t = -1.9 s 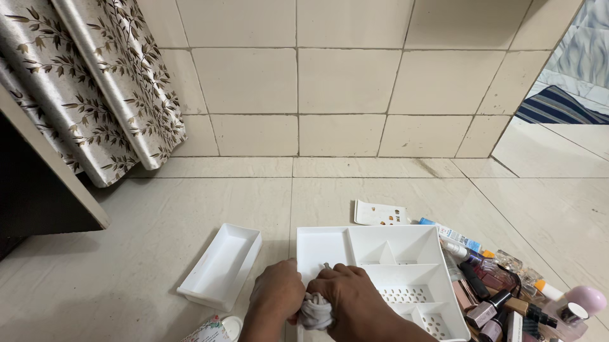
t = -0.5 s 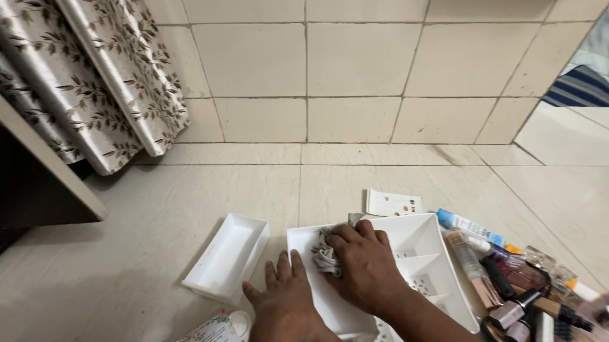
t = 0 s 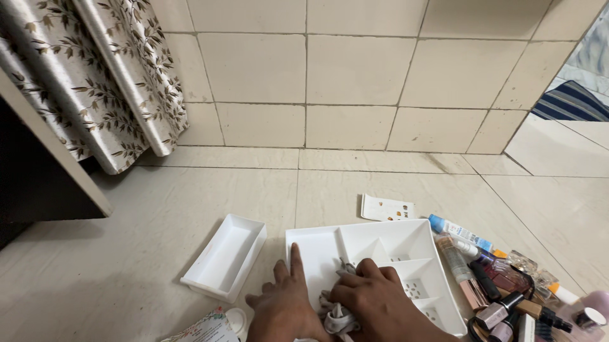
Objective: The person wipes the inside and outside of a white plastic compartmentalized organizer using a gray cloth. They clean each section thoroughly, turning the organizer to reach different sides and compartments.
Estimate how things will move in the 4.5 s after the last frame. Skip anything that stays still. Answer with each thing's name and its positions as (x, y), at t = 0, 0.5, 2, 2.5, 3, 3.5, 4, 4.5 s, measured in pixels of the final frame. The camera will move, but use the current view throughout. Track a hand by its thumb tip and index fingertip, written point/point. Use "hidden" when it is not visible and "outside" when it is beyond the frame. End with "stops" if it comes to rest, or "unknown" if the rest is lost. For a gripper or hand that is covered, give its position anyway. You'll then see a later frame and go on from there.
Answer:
gray cloth: (339, 315) (305, 252) (332, 298) (311, 242) (335, 279) (313, 250) (325, 283) (317, 264)
white plastic compartment organizer: (371, 283) (371, 278) (378, 278) (375, 271) (387, 266) (372, 258) (378, 280) (377, 277)
left hand: outside/(285, 248) outside/(287, 250) (348, 341)/(284, 247) (355, 328)/(290, 244) (340, 317)/(319, 270) (309, 269)/(302, 278) (307, 263)/(293, 251) (300, 257)/(291, 246)
right hand: (352, 337)/(333, 304) (319, 257)/(307, 245) (339, 317)/(326, 291) (317, 249)/(313, 233) (348, 299)/(334, 266) (321, 264)/(317, 240) (347, 294)/(326, 268) (338, 277)/(320, 261)

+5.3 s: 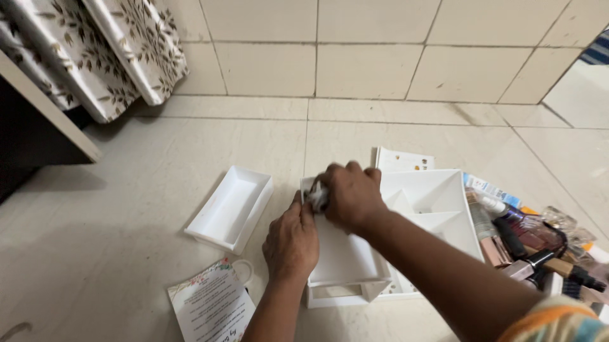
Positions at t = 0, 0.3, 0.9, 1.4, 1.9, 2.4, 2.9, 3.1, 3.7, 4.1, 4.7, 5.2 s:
gray cloth: (317, 196) (340, 269) (318, 196) (330, 237) (328, 207) (317, 218) (319, 211) (325, 254) (455, 243) (429, 225) (411, 261) (397, 269)
white plastic compartment organizer: (390, 231) (391, 239) (391, 235) (392, 242) (391, 236) (392, 235) (389, 231) (388, 237) (377, 240) (373, 237) stops
left hand: (306, 204)/(299, 195) (309, 205)/(300, 194) (307, 210)/(297, 197) (310, 213)/(298, 200) (306, 211)/(297, 199) (303, 196)/(301, 190) (303, 197)/(299, 192) (304, 197)/(297, 189) (292, 207)/(280, 191) (360, 210)/(333, 180) (357, 228)/(332, 189) (357, 231)/(333, 193)
right hand: (320, 203)/(319, 187) (365, 269)/(338, 249) (326, 201)/(324, 193) (344, 242)/(335, 227) (335, 212)/(329, 196) (325, 227)/(317, 208) (322, 224)/(315, 209) (330, 271)/(315, 247) (452, 270)/(444, 257) (421, 232)/(419, 206) (432, 279)/(408, 244) (415, 273)/(397, 248)

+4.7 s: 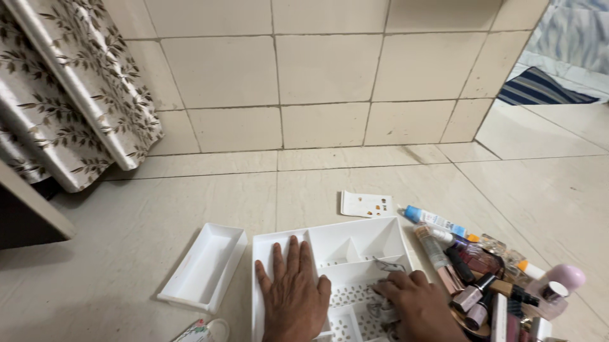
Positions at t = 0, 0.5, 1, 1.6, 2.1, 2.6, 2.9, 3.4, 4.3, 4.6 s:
gray cloth: (383, 302) (370, 312) (320, 239) (370, 230) (318, 234) (376, 231) (330, 247) (327, 242) (328, 231) (366, 207)
white plastic compartment organizer: (337, 283) (339, 285) (334, 282) (338, 279) (333, 271) (339, 275) (335, 275) (333, 272) (338, 271) (338, 274)
left hand: (325, 278)/(299, 242) (324, 281)/(300, 246) (322, 284)/(303, 243) (322, 285)/(302, 248) (320, 279)/(300, 246) (324, 280)/(304, 243) (323, 282)/(303, 249) (322, 285)/(303, 247) (323, 279)/(305, 230) (323, 286)/(304, 246)
right hand: (403, 317)/(378, 285) (386, 314)/(367, 291) (325, 259)/(308, 215) (386, 241)/(370, 219) (333, 247)/(318, 224) (372, 231)/(379, 206) (339, 263)/(335, 226) (346, 247)/(328, 203) (334, 244)/(338, 194) (368, 236)/(374, 201)

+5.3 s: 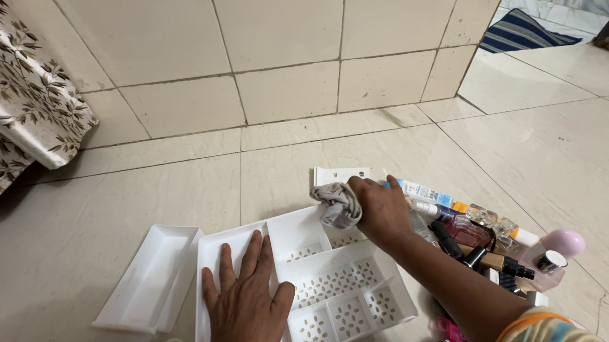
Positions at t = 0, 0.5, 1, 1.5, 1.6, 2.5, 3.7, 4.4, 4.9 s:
gray cloth: (338, 204) (369, 254) (343, 216) (332, 151) (318, 132) (334, 236) (319, 310) (313, 327) (214, 316)
white plastic compartment organizer: (298, 274) (300, 292) (313, 333) (313, 333) (313, 333) (313, 333) (290, 309) (292, 311) (278, 336)
left hand: (283, 288)/(261, 243) (288, 292)/(260, 246) (307, 232)/(274, 190) (299, 153)/(260, 104) (289, 138)/(250, 87) (295, 270)/(264, 221) (317, 337)/(282, 280) (236, 298)/(212, 274) (192, 316)/(190, 298)
right hand: (347, 205)/(353, 194) (360, 284)/(368, 237) (332, 239)/(349, 185) (322, 178)/(332, 127) (309, 162)/(320, 112) (319, 251)/(334, 204) (345, 338)/(332, 315) outside/(310, 305) outside/(217, 301)

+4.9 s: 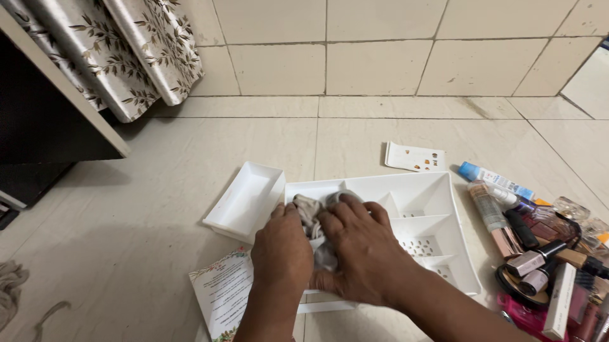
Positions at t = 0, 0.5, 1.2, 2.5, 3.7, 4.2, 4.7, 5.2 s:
gray cloth: (317, 223) (307, 201) (309, 239) (306, 203) (343, 276) (299, 197) (313, 229) (317, 283)
white plastic compartment organizer: (379, 239) (384, 240) (379, 240) (380, 236) (381, 247) (375, 242) (378, 243) (385, 257)
left hand: (294, 222)/(289, 212) (288, 238)/(283, 199) (285, 226)/(279, 198) (295, 215)/(281, 205) (295, 205)/(286, 196) (283, 204)/(284, 197) (285, 201)/(286, 190) (293, 211)/(280, 192)
right hand: (305, 283)/(318, 214) (318, 218)/(313, 187) (308, 316)/(309, 243) (313, 196)/(304, 170) (344, 319)/(336, 270) (298, 231)/(301, 190) (310, 274)/(307, 232) (333, 320)/(310, 290)

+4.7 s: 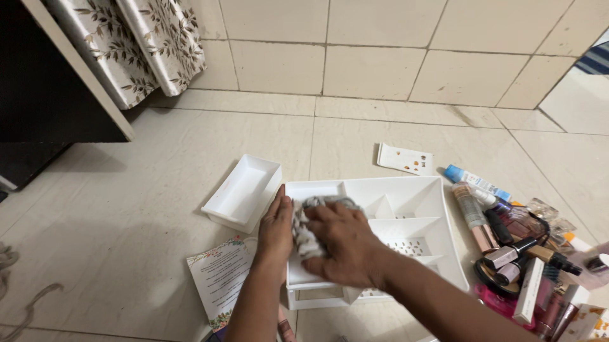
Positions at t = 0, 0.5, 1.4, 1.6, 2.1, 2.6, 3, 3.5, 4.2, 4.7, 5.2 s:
gray cloth: (312, 223) (317, 272) (300, 206) (297, 203) (317, 232) (309, 280) (367, 254) (437, 233) (409, 259) (396, 252) hidden
left hand: (285, 197)/(285, 187) (292, 207)/(280, 189) (286, 207)/(284, 205) (286, 205)/(285, 205) (289, 202)/(280, 190) (287, 201)/(278, 188) (285, 201)/(274, 188) (391, 214)/(371, 184) (381, 248)/(372, 211) (386, 232)/(370, 210) (395, 223)/(367, 211)
right hand: (308, 265)/(305, 227) (330, 306)/(309, 279) (297, 242)/(296, 196) (304, 231)/(305, 197) (318, 275)/(323, 237) (342, 290)/(316, 260) (354, 282)/(340, 256) (414, 256)/(422, 233) (429, 261)/(413, 237) (412, 267)/(412, 252) (357, 273)/(359, 254)

